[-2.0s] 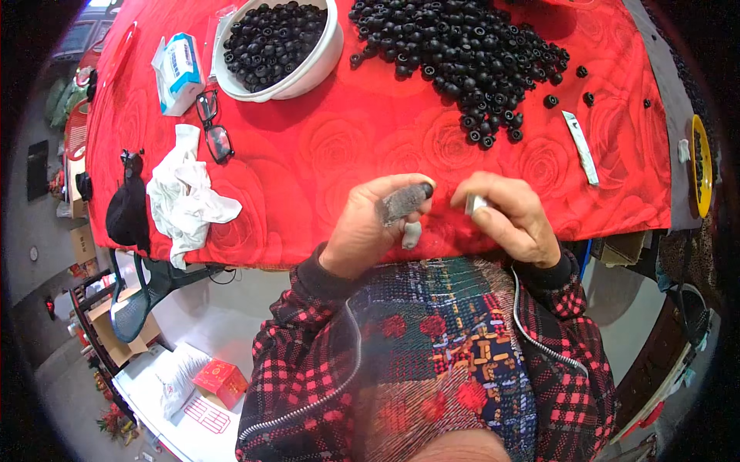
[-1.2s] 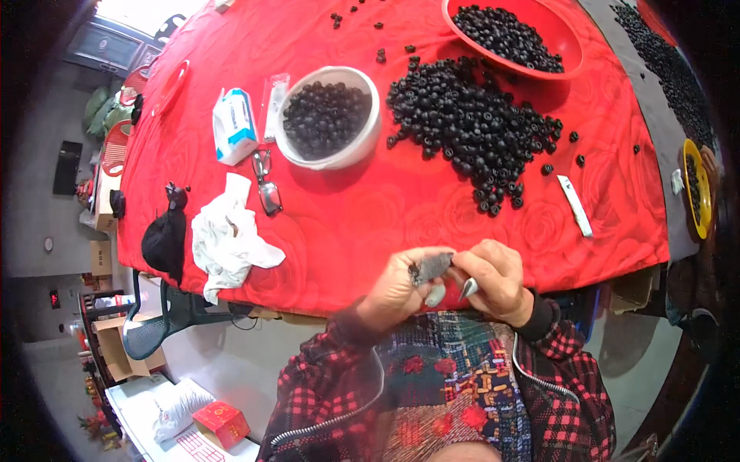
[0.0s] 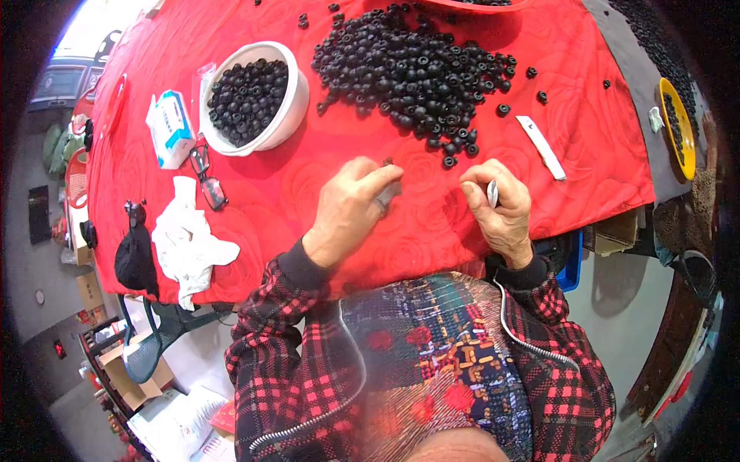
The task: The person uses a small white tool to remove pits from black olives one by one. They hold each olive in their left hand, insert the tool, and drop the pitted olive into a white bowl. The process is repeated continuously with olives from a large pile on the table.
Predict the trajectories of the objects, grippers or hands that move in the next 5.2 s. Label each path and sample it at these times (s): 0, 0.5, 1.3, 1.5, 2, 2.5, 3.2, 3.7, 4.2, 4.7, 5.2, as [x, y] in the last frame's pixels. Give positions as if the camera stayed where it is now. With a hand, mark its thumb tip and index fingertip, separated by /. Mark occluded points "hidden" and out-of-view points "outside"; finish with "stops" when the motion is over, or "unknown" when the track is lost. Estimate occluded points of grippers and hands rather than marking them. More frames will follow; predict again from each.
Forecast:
small white utility knife: [493, 194] [489, 194] [440, 242] [446, 245] [445, 278] [429, 217] [419, 225] [423, 225] [424, 225] [423, 224] [436, 242]
black olive: hidden hidden [408, 235] [411, 244] [413, 244] [406, 239] [410, 239] [411, 240] [412, 239] [411, 237] [396, 218]
left hand: [394, 192]/[396, 168] [387, 189]/[383, 175] [394, 236]/[408, 222] [398, 258]/[414, 247] [406, 245]/[420, 235] [398, 248]/[410, 232] [396, 246]/[410, 228] [395, 245]/[412, 227] [395, 243]/[414, 226] [397, 241]/[411, 227] [386, 222]/[398, 213]
right hand: [463, 185]/[468, 181] [460, 183]/[466, 182] [414, 248]/[408, 227] [415, 255]/[411, 237] [419, 269]/[413, 240] [435, 224]/[424, 205] [426, 234]/[418, 219] [428, 234]/[419, 218] [430, 235]/[421, 217] [430, 232]/[421, 217] [435, 251]/[424, 238]

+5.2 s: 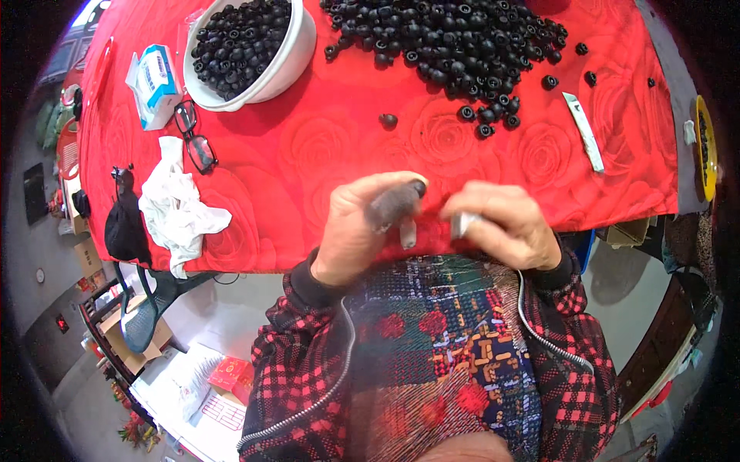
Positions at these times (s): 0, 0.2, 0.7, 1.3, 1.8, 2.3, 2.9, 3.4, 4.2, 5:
small white utility knife: [464, 224] [467, 187] [462, 251] [473, 275] [451, 210] [447, 208] [447, 202] [448, 201] [439, 228] [438, 218]
black olive: [417, 188] [424, 193] [431, 236] [434, 247] [430, 225] [430, 223] [431, 215] [433, 215] [423, 212] [422, 230]
left hand: [405, 194]/[419, 182] [416, 208]/[422, 186] [416, 229]/[429, 231] [423, 238]/[443, 241] [410, 226]/[434, 209] [405, 226]/[431, 204] [414, 221]/[431, 201] [410, 219]/[431, 202] [414, 213]/[436, 199] [404, 233]/[424, 214]
right hand: [462, 233]/[450, 217] [448, 205]/[448, 183] [440, 255]/[427, 230] [445, 262]/[433, 236] [452, 220]/[445, 199] [449, 216]/[443, 200] [451, 212]/[444, 195] [450, 212]/[444, 195] [437, 242]/[425, 199] [445, 231]/[434, 195]

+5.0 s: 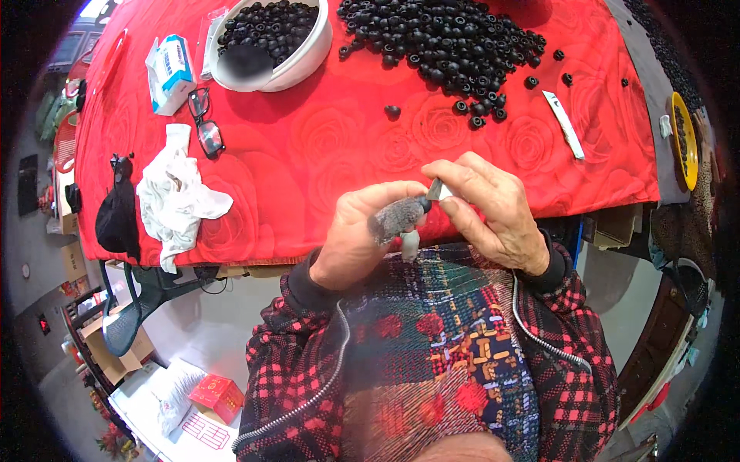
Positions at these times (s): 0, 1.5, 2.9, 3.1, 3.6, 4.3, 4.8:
small white utility knife: [439, 191] [437, 183] [456, 243] [460, 238] [445, 187] [440, 191] [436, 201]
black olive: [424, 204] [423, 189] [425, 199] [425, 202] [423, 201] [427, 202] [422, 189]
left hand: [408, 205]/[425, 192] [405, 189]/[426, 178] [418, 209]/[427, 192] [418, 212]/[427, 192] [411, 204]/[420, 188] [410, 205]/[425, 192] [413, 188]/[428, 184]
right hand: [446, 204]/[436, 169] [442, 191]/[435, 169] [452, 238]/[443, 206] [455, 238]/[448, 200] [449, 198]/[444, 166] [446, 202]/[440, 174] [436, 209]/[430, 172]

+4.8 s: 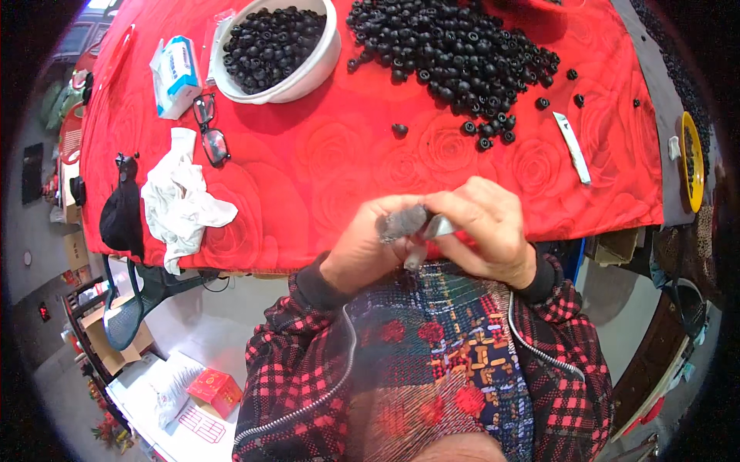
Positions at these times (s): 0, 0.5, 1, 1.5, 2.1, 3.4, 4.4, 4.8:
small white utility knife: [439, 226] [456, 248] [468, 204] [464, 206] [489, 200] [462, 211] [452, 207] [452, 210]
black olive: [399, 131] [399, 131] [399, 131] [409, 148] [422, 170] [436, 222] stops
left hand: [418, 211]/[433, 207] [421, 210]/[443, 214] [244, 85]/[258, 54] [399, 144]/[404, 124] [409, 161]/[429, 166] [424, 235]/[442, 214] stops
right hand: [440, 233]/[436, 198] [429, 233]/[440, 214] [455, 198]/[463, 191] [459, 206]/[464, 191] [461, 200]/[464, 182] [463, 221]/[460, 194] [455, 221]/[452, 195] [455, 221]/[452, 201]

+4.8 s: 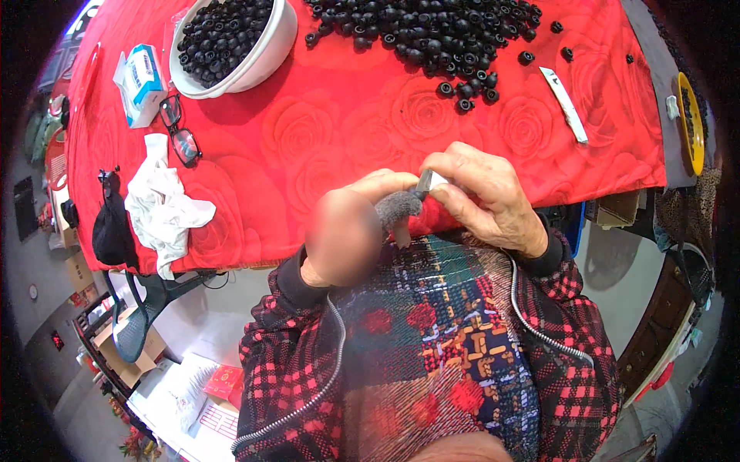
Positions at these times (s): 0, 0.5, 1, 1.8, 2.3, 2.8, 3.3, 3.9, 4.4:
small white utility knife: [432, 181] [445, 198] [429, 169] [429, 197] [433, 167] [448, 232] [463, 222] [433, 167] [425, 175]
black olive: [419, 194] [393, 171] [411, 187] [398, 178] [409, 166] [424, 218] [420, 198] [403, 185] [409, 188]
left hand: [403, 206]/[422, 186] [384, 180]/[397, 160] [396, 198]/[416, 177] [387, 189]/[404, 171] [401, 186]/[402, 155] [410, 232]/[426, 218] [406, 204]/[423, 188] [395, 194]/[410, 181] [395, 197]/[412, 181]
right hand: [436, 192]/[431, 171] [443, 206]/[435, 185] [435, 181]/[426, 160] [440, 202]/[430, 186] [405, 184]/[407, 162] [434, 234]/[411, 203] [420, 213]/[417, 182] [435, 183]/[426, 150] [428, 188]/[422, 162]

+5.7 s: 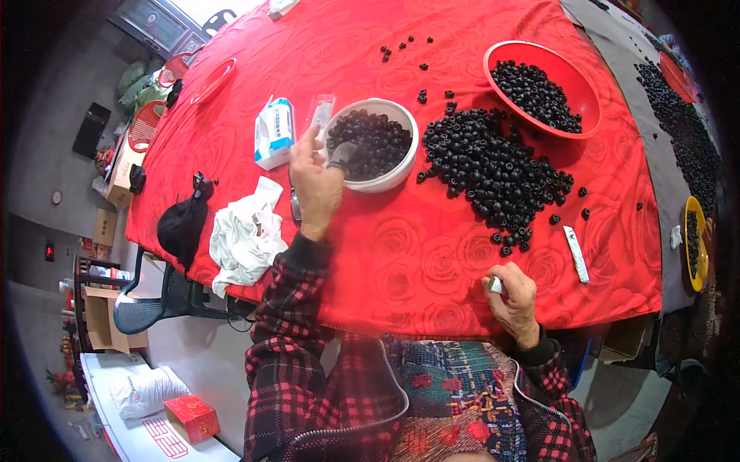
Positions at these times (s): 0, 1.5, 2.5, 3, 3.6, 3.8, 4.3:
white plastic bowl: [371, 146] [244, 356] [282, 327] [273, 323] [265, 316] [265, 310] [251, 333]
left hand: [342, 151]/[319, 132] [241, 384]/[242, 369] [286, 339]/[274, 334] [277, 327]/[256, 333] [279, 323]/[248, 325] [282, 321]/[247, 319] [256, 345]/[243, 347]

